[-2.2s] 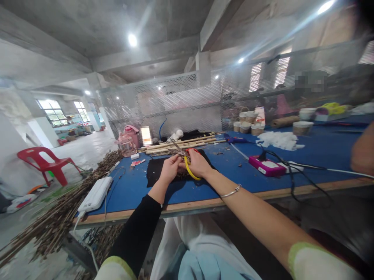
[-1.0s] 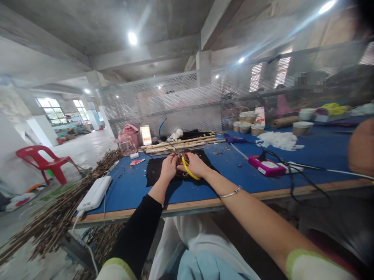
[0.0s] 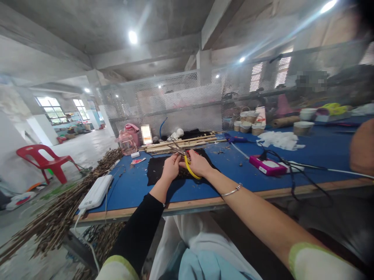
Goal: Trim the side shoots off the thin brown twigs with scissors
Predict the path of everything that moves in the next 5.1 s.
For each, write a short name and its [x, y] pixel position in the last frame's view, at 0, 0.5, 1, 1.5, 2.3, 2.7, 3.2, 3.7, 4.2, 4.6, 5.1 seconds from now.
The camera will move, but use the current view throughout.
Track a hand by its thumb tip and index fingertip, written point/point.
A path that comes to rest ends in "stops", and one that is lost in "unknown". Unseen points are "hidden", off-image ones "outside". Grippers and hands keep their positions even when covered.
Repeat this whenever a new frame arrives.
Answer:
scissors with red and yellow handles: [185, 158] [184, 159] [187, 157] [187, 160] [189, 161] [190, 160] [191, 153] [193, 150] [190, 146] [188, 146] [187, 147]
short thin brown twig: [178, 154] [178, 155] [180, 156] [179, 156] [175, 157] [171, 156] [164, 154] [168, 152] [172, 152] stops
left hand: [181, 157]/[184, 156] [180, 157]/[183, 161] [183, 157]/[185, 163] [183, 158]/[182, 164] [177, 159]/[178, 165] [174, 158]/[176, 163] [164, 155]/[169, 157] [170, 154]/[172, 154] [174, 155]/[175, 155] [171, 154]/[173, 154] [174, 155]/[175, 156]
right hand: [181, 164]/[188, 157] [179, 164]/[187, 160] [184, 165]/[189, 156] [184, 167]/[193, 160] [186, 166]/[194, 160] [186, 166]/[193, 159] [188, 158]/[197, 150] [198, 150]/[197, 144] [195, 152]/[190, 143] [194, 154]/[189, 143] [194, 156]/[187, 142]

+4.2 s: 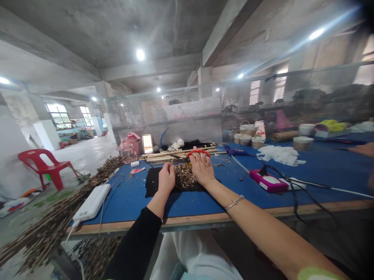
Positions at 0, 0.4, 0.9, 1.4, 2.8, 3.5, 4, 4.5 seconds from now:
scissors with red and yellow handles: [189, 157] [188, 158] [186, 158] [186, 158] [198, 158] [186, 168] stops
short thin brown twig: [171, 163] [170, 162] [171, 164] [177, 161] [169, 161] [178, 165] stops
left hand: [173, 166]/[174, 166] [171, 165]/[172, 165] [174, 166]/[174, 167] [178, 163]/[178, 161] [169, 161]/[172, 162] [181, 168]/[183, 172] stops
right hand: [194, 163]/[190, 154] [194, 166]/[188, 154] [193, 167]/[187, 154] [191, 170]/[186, 155] [196, 166]/[200, 158] [183, 178]/[186, 168] [183, 177]/[189, 174] [184, 177]/[189, 175]

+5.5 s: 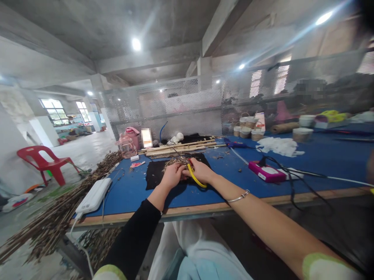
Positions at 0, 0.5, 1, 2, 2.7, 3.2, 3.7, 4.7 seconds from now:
left hand: [185, 166]/[185, 171] [183, 165]/[182, 172] [180, 162]/[183, 163] [182, 164]/[185, 166] [183, 166]/[187, 162] [182, 164]/[184, 167] [181, 162]/[183, 160] [180, 160]/[184, 160]

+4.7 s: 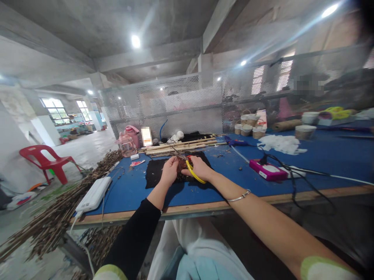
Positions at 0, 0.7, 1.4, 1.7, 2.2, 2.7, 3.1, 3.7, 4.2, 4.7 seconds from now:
scissors with red and yellow handles: [186, 162] [186, 164] [187, 164] [187, 163] [187, 164] [202, 153] [201, 153] [190, 158] [188, 160] [187, 160]
short thin brown twig: [176, 157] [177, 160] [178, 161] [178, 160] [170, 158] [161, 158] [167, 149] [176, 153] [180, 157] [179, 157]
left hand: [179, 159]/[184, 159] [179, 161]/[183, 162] [181, 162]/[184, 165] [181, 162]/[183, 166] [170, 159]/[173, 165] [163, 160]/[166, 163] [168, 150]/[170, 151] [178, 155]/[180, 156] [184, 158]/[186, 157] [183, 159]/[187, 156]
right hand: [183, 172]/[187, 162] [182, 170]/[190, 165] [183, 170]/[189, 165] [182, 169]/[189, 168] [184, 169]/[192, 169] [196, 152]/[200, 157] [196, 153]/[201, 158] [187, 165]/[191, 163] [184, 172]/[188, 159] [183, 172]/[188, 160]

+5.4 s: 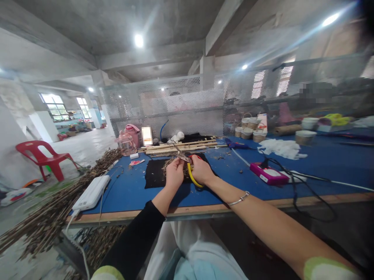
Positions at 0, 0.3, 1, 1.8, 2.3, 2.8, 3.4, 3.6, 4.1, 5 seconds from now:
left hand: [184, 161]/[187, 159] [182, 161]/[185, 160] [184, 164]/[187, 167] [183, 167]/[184, 172] [184, 169]/[185, 174] [178, 161]/[181, 161] [182, 163]/[185, 162] [181, 163]/[184, 160] [181, 163]/[185, 164] [182, 165]/[185, 169]
right hand: [190, 167]/[191, 164] [189, 167]/[191, 165] [187, 168]/[192, 165] [189, 169]/[194, 165] [190, 171]/[194, 169] [186, 169]/[191, 165] [182, 175]/[189, 164] [183, 176]/[188, 164] [183, 172]/[190, 168] [183, 172]/[192, 168]

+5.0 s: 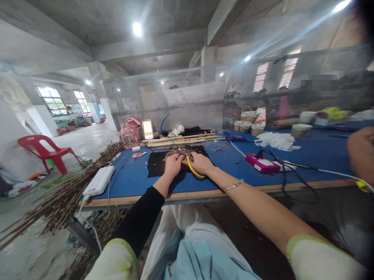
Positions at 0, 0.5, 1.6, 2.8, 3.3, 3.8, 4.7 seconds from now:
scissors with red and yellow handles: [188, 158] [189, 157] [187, 158] [183, 157] [183, 156] [183, 155] [205, 135]
left hand: [183, 156]/[185, 160] [184, 158]/[185, 164] [186, 155]/[181, 159] [182, 153]/[175, 156] stops

